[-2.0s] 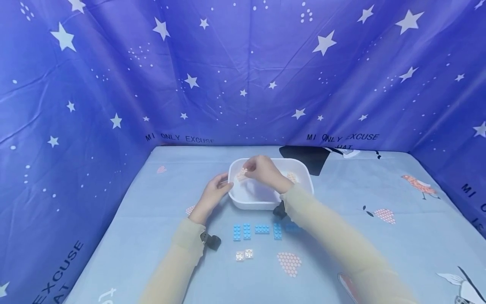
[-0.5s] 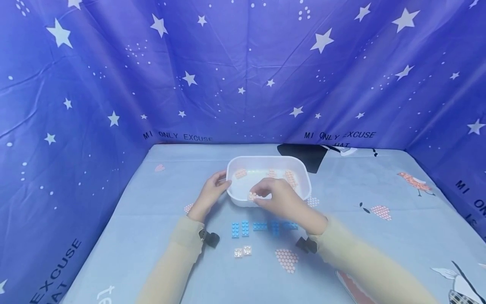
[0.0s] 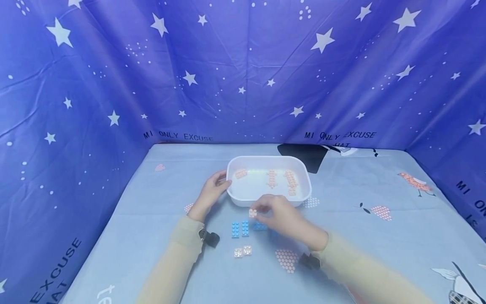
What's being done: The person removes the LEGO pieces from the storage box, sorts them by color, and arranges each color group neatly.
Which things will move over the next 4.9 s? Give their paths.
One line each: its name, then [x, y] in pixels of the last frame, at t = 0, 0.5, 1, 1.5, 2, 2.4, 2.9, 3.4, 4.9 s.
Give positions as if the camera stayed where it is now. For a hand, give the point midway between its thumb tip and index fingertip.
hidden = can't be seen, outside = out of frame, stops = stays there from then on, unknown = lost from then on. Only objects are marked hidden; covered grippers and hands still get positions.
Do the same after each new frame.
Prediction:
small square pink LEGO brick: [253, 214] [252, 226] [255, 242] [256, 249] stops
right hand: [256, 215] [255, 229] [257, 244] [259, 250] [260, 252] [260, 252] [260, 253] [259, 244] [259, 190]

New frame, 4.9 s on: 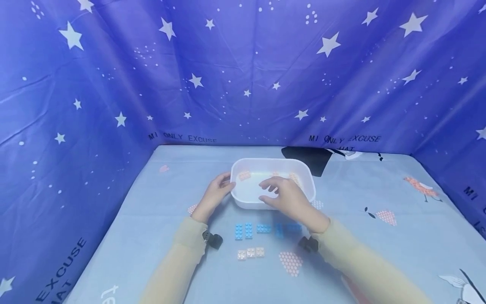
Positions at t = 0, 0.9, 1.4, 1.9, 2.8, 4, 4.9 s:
right hand: [263, 193] [256, 178] [254, 171] [251, 171] [251, 177] [253, 180] [258, 174]

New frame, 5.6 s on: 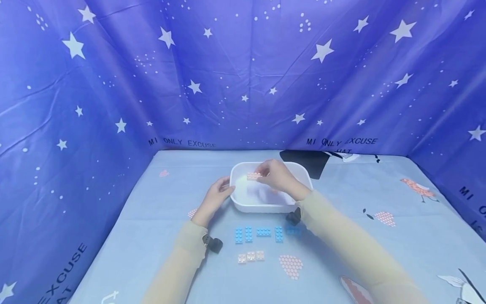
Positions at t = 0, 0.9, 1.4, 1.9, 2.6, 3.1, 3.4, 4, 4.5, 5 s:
rectangular pink LEGO brick: [254, 176] [266, 189] [273, 200] [276, 216] [278, 240] [274, 249] [274, 249] [276, 253] stops
right hand: [260, 177] [271, 190] [279, 202] [284, 218] [284, 243] [279, 251] [280, 252] [282, 256] stops

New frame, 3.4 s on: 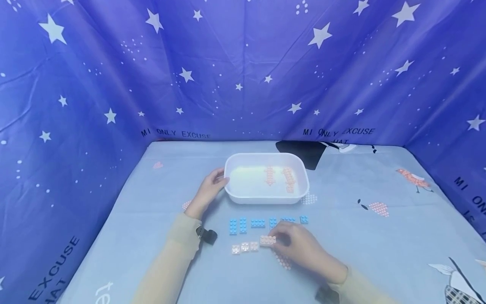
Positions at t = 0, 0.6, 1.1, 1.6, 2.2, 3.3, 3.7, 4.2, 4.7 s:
right hand: [273, 244] [276, 248] [276, 249] [276, 249] [283, 234] [281, 177] [281, 170] [277, 169] [274, 170]

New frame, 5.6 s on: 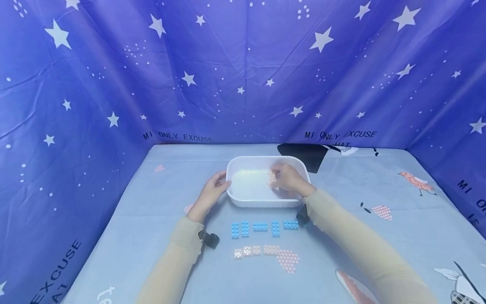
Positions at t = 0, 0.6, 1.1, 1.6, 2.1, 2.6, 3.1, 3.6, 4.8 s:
long pink LEGO brick: [272, 177] [273, 178] [273, 178] [276, 176] [280, 177] [282, 182] [286, 201] [287, 224] [294, 250]
right hand: [274, 177] [274, 177] [275, 177] [278, 174] [282, 176] [284, 181] [288, 201] [287, 222] [294, 251]

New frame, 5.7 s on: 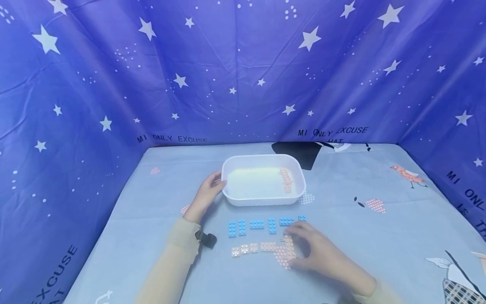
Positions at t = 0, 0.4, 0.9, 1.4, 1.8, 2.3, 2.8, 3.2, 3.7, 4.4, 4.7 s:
right hand: [290, 248] [290, 245] [286, 222] [283, 194] [279, 179] [278, 174] stops

